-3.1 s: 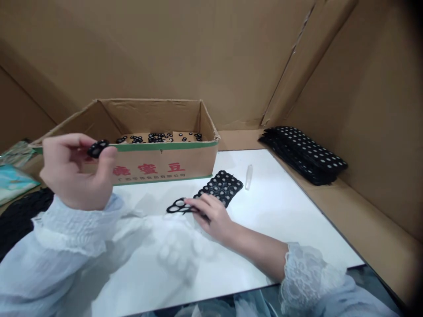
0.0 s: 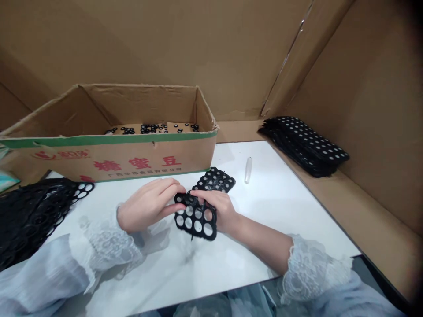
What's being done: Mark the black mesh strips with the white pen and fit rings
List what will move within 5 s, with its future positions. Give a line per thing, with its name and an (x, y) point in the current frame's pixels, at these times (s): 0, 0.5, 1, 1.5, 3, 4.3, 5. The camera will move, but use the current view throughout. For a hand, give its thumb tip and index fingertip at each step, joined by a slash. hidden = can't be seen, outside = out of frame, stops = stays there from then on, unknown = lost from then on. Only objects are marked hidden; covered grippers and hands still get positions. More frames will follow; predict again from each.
black perforated mesh strip: (202, 201) (202, 194) (188, 206) (201, 196) (205, 197) (201, 197) (211, 183)
left hand: (185, 210)/(184, 195) (176, 195)/(173, 195) (101, 131)/(82, 109) (200, 229)/(196, 205) (193, 226)/(196, 227) (193, 221)/(191, 202) (173, 213)/(166, 224)
right hand: (203, 206)/(192, 196) (199, 205)/(190, 196) (187, 225)/(178, 214) (198, 213)/(191, 213) (195, 225)/(191, 226) (201, 210)/(192, 207) (218, 183)/(211, 179)

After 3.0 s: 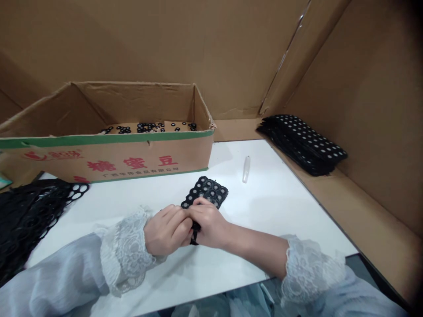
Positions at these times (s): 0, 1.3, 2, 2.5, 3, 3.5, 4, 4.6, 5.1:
black perforated mesh strip: (202, 196) (198, 197) (209, 182) (194, 207) (203, 205) (205, 205) (205, 205) (193, 204) (195, 208)
left hand: (190, 227)/(192, 227) (190, 221)/(188, 202) (169, 214)/(162, 225) (115, 126)/(105, 106) (182, 206)/(189, 190) (182, 208)/(187, 209) (178, 203)/(184, 203) (157, 197)/(170, 191) (131, 116)/(125, 114)
right hand: (192, 225)/(187, 226) (198, 210)/(188, 207) (215, 182)/(208, 178) (202, 203)/(187, 194) (203, 202)/(193, 194) (204, 201)/(198, 201) (201, 201)/(198, 201) (204, 196)/(200, 196) (188, 219)/(189, 214)

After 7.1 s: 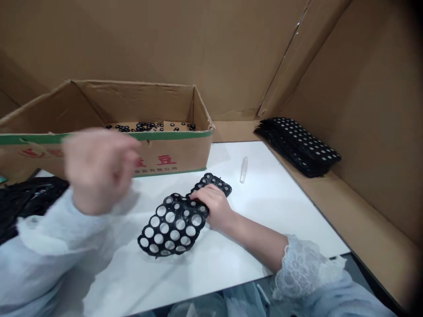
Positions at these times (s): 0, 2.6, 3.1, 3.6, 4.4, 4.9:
black perforated mesh strip: (182, 216) (181, 225) (185, 218) (183, 219) (191, 221) (195, 206)
right hand: (196, 204)/(192, 202) (190, 219)/(187, 217) (196, 210)/(191, 208) (191, 217)/(189, 214) (198, 215)/(195, 217) (195, 210)/(201, 216)

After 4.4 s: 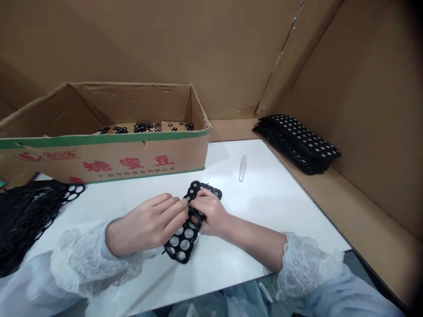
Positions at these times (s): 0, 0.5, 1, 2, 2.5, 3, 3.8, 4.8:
black perforated mesh strip: (189, 222) (192, 206) (179, 228) (186, 228) (187, 228) (183, 227) (190, 232) (191, 231)
left hand: (180, 218)/(185, 216) (175, 209)/(179, 205) (107, 120)/(97, 103) (192, 220)/(187, 223) (177, 220)/(182, 215) unknown
right hand: (196, 215)/(194, 217) (193, 210)/(199, 216) (185, 220)/(190, 219) (196, 214)/(196, 219) (187, 219)/(189, 223) (190, 215)/(180, 214) (192, 212)/(192, 213) (195, 208)/(193, 210)

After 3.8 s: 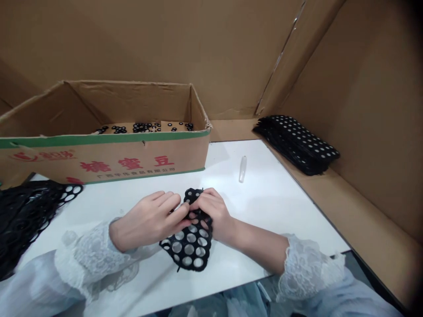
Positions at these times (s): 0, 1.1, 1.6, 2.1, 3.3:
black perforated mesh strip: (190, 233) (191, 232) (186, 220) (180, 229) (185, 215)
left hand: (186, 220)/(183, 210) (184, 218)/(182, 215) (148, 189)/(146, 187) (110, 98)/(113, 99) (183, 201)/(175, 206)
right hand: (193, 213)/(193, 215) (196, 209)/(193, 211) (193, 208)/(194, 214) (191, 207)/(187, 205) (214, 190)/(201, 175)

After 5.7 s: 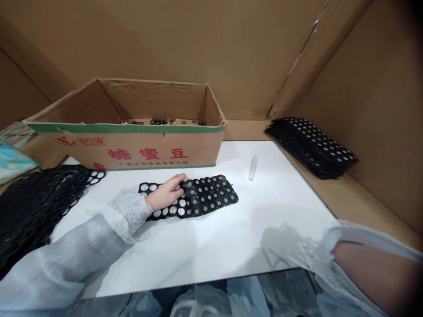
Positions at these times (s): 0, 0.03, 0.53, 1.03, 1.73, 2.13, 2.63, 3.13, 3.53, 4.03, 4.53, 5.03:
black perforated mesh strip: (192, 196) (192, 196) (191, 197) (191, 196) (191, 198) (192, 205) (192, 211) (191, 207) (194, 208) stops
left hand: (183, 190)/(187, 189) (183, 190)/(187, 189) (186, 190)/(188, 190) (182, 189)/(191, 187) (185, 189)/(193, 186) (187, 197)/(196, 184) (184, 196)/(192, 186) (177, 184)/(182, 183) (196, 201)/(200, 188) (195, 206)/(197, 191) (197, 206)/(198, 190) (198, 198)/(201, 191)

